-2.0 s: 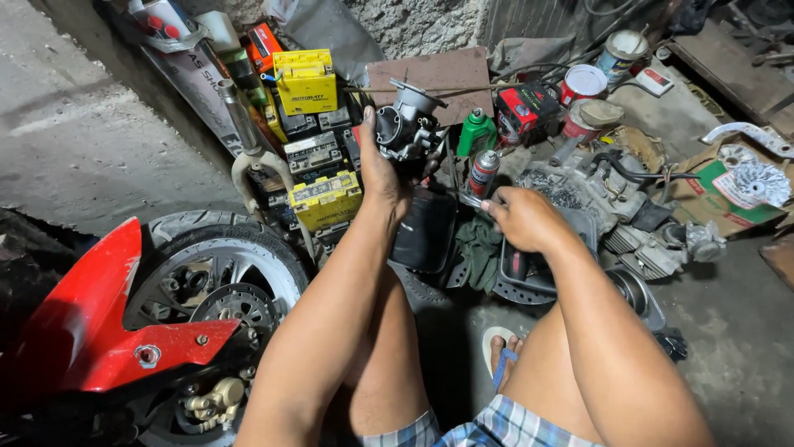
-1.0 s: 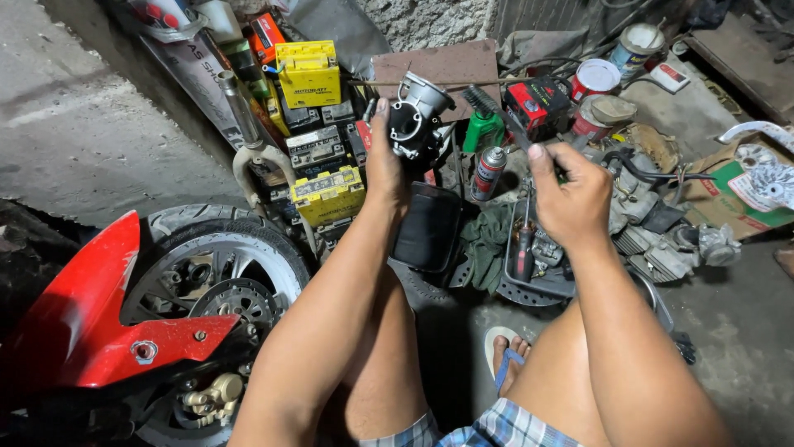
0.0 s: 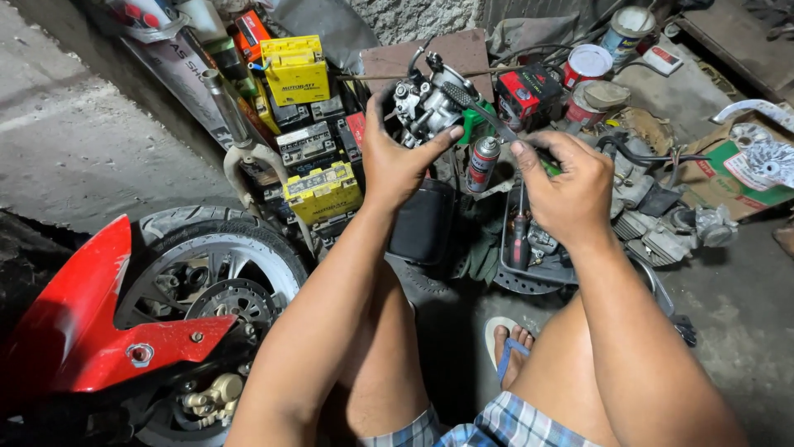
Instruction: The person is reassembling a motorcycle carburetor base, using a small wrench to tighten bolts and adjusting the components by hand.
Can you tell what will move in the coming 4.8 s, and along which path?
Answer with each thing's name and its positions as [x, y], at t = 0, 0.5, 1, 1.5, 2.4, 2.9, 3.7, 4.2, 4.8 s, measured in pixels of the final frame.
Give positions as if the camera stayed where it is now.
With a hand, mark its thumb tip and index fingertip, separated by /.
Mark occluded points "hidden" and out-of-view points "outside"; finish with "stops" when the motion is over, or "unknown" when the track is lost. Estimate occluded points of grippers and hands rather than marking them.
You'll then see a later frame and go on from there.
metal carburetor: [428, 106] [436, 111] [434, 121] [440, 122] [440, 123] [438, 123] [437, 123] [442, 129] [443, 130]
green-handled toothbrush: [506, 132] [492, 137] [508, 131] [507, 134] [507, 134] [530, 113] [530, 108] [507, 131] [508, 138]
left hand: [460, 135]/[399, 91] [460, 143]/[408, 94] [453, 160]/[410, 88] [454, 162]/[413, 92] [458, 160]/[414, 98] [462, 157]/[414, 105] [458, 153]/[409, 105] [457, 167]/[417, 103] [460, 167]/[417, 106]
right hand: [522, 140]/[524, 146] [510, 147]/[509, 142] [525, 138]/[521, 132] [527, 140]/[525, 133] [526, 140]/[525, 130] [553, 121]/[550, 114] [553, 128]/[554, 110] [535, 138]/[532, 130] [538, 145]/[536, 138]

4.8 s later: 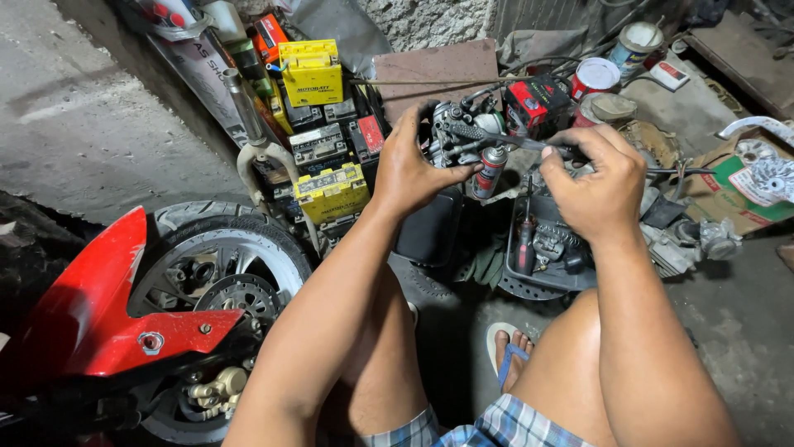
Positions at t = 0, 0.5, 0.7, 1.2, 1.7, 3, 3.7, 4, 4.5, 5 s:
metal carburetor: [459, 133] [456, 130] [457, 130] [452, 124] [449, 117] [447, 121] [441, 118] [423, 111] [426, 121] [406, 118]
green-handled toothbrush: [524, 143] [534, 136] [525, 134] [521, 135] [508, 132] [504, 149] [505, 145] [496, 132] [488, 142] [481, 155]
left hand: [474, 170]/[434, 108] [475, 164]/[432, 107] [476, 165]/[435, 106] [475, 158]/[428, 107] [468, 149]/[420, 107] [453, 146]/[423, 115] [455, 148]/[414, 109] [448, 128]/[404, 112] [400, 99]/[411, 102] [378, 102]/[393, 98]
right hand: [553, 151]/[552, 143] [560, 142]/[558, 136] [550, 143]/[550, 137] [541, 146]/[547, 138] [521, 149]/[530, 140] [521, 153]/[527, 152] [525, 154]/[531, 154] [513, 148]/[521, 142] [505, 155]/[513, 147] [502, 167]/[509, 158]

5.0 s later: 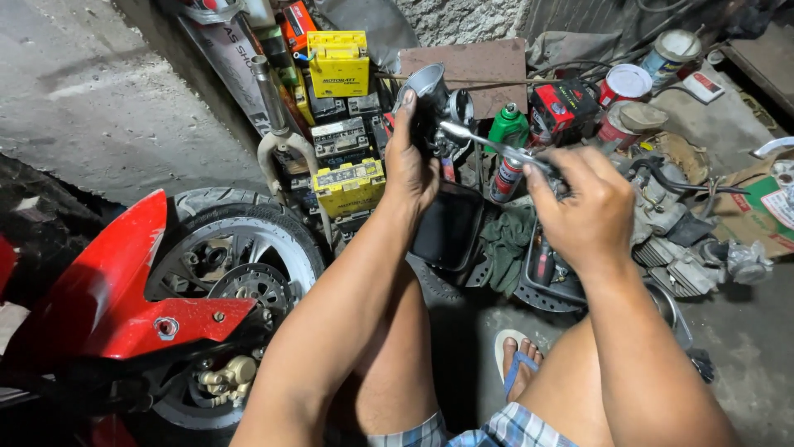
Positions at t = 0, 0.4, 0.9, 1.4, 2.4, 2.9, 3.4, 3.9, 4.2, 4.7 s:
metal carburetor: [434, 112] [420, 112] [428, 120] [427, 118] [428, 121] [425, 114] [443, 130] [462, 132] [464, 126] [463, 124]
green-handled toothbrush: [511, 154] [536, 152] [488, 225] [491, 220] [500, 211] [559, 151] [520, 157] [515, 163] [515, 148] [518, 145]
left hand: [408, 94]/[422, 90] [382, 98]/[413, 94] [400, 88]/[427, 106] [394, 88]/[417, 100] [396, 92]/[419, 103] [383, 99]/[420, 106] [415, 95]/[434, 108] [442, 95]/[445, 128] [445, 97]/[441, 127] [442, 92]/[445, 121]
right hand: [532, 167]/[540, 159] [556, 165]/[571, 150] [500, 231]/[499, 221] [508, 228]/[507, 220] [518, 220]/[523, 213] [576, 161]/[594, 169] [541, 171]/[556, 181] [523, 171]/[544, 180] [525, 157]/[540, 168] [533, 154]/[541, 172]

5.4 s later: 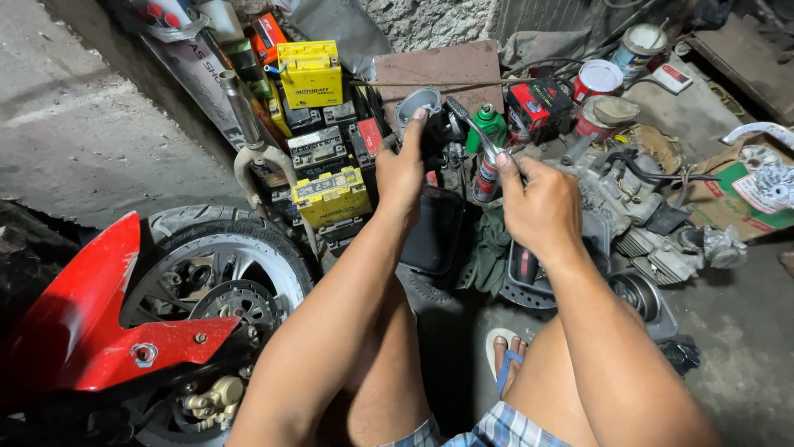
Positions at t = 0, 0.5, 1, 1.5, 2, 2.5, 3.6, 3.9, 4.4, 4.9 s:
metal carburetor: [429, 125] [418, 125] [418, 125] [411, 125] [419, 132] [417, 127] [422, 119] [404, 114] [410, 117] [411, 115]
green-handled toothbrush: [491, 147] [480, 162] [493, 149] [493, 165] [487, 160] [482, 166] [478, 170] [498, 161] [479, 166] [482, 166]
left hand: [417, 117]/[400, 137] [417, 110]/[387, 133] [411, 112]/[389, 134] [397, 109]/[391, 132] [389, 96]/[407, 124] [387, 99]/[397, 131] [411, 108]/[389, 131] [388, 100]/[383, 123] [384, 110]/[402, 116] [385, 111]/[401, 115]
right hand: [505, 160]/[512, 190] [498, 175]/[504, 189] [511, 166]/[512, 180] [516, 180]/[523, 192] [509, 174]/[513, 190] [501, 178]/[517, 184] [496, 182]/[508, 192] [518, 175]/[527, 184] [500, 180]/[515, 188] [500, 179]/[520, 201]

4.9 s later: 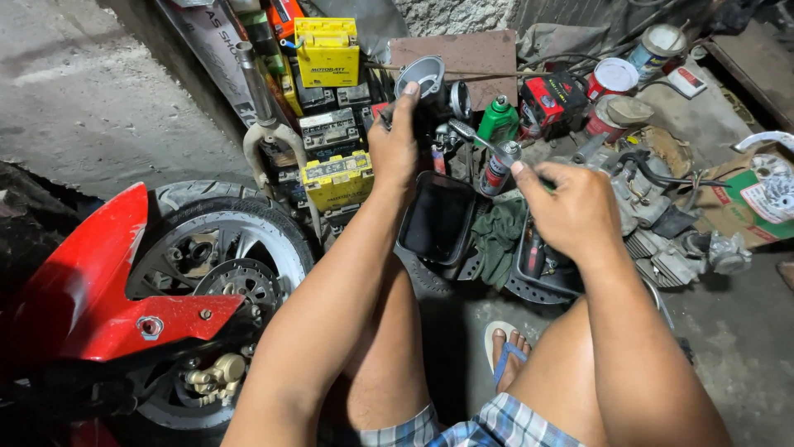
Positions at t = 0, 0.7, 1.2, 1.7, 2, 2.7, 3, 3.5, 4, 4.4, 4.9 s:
metal carburetor: [434, 99] [432, 102] [424, 103] [427, 107] [432, 106] [425, 116] [430, 119] [429, 112] [433, 112] [441, 118] [442, 127]
green-handled toothbrush: [504, 156] [504, 159] [518, 150] [513, 155] [508, 160] [516, 188] [484, 220] [500, 201] [535, 151] [506, 153] [496, 160]
left hand: [410, 93]/[423, 98] [419, 85]/[414, 104] [399, 76]/[403, 108] [407, 84]/[407, 114] [410, 72]/[410, 113] [396, 72]/[413, 105] [403, 77]/[419, 106] [395, 72]/[412, 98] [403, 95]/[419, 116] [438, 89]/[414, 131] [437, 98]/[411, 133]
right hand: [522, 171]/[540, 195] [527, 175]/[529, 187] [539, 166]/[545, 175] [537, 171]/[542, 178] [530, 173]/[540, 176] [527, 203]/[532, 199] [493, 230]/[500, 225] [515, 209]/[514, 198] [559, 163]/[567, 164] [532, 164]/[539, 162] [518, 168]/[523, 166]

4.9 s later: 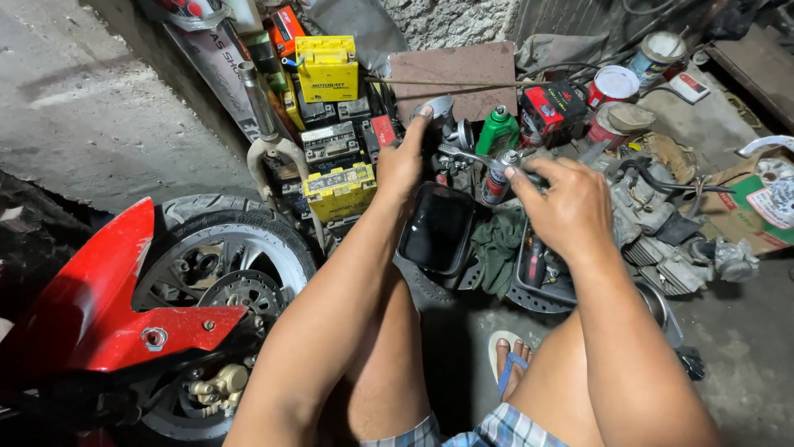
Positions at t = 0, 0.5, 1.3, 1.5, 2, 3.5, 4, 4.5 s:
left hand: [437, 107]/[413, 142] [438, 103]/[416, 143] [422, 99]/[412, 138] [434, 109]/[413, 143] [428, 104]/[407, 141] [418, 96]/[405, 138] [430, 99]/[409, 141] [431, 104]/[408, 141]
right hand: [518, 174]/[524, 173] [507, 176]/[514, 174] [526, 175]/[535, 172] [515, 178]/[527, 177] [515, 177]/[527, 181] [529, 167]/[540, 165] [514, 169]/[528, 162] [519, 176]/[530, 172]

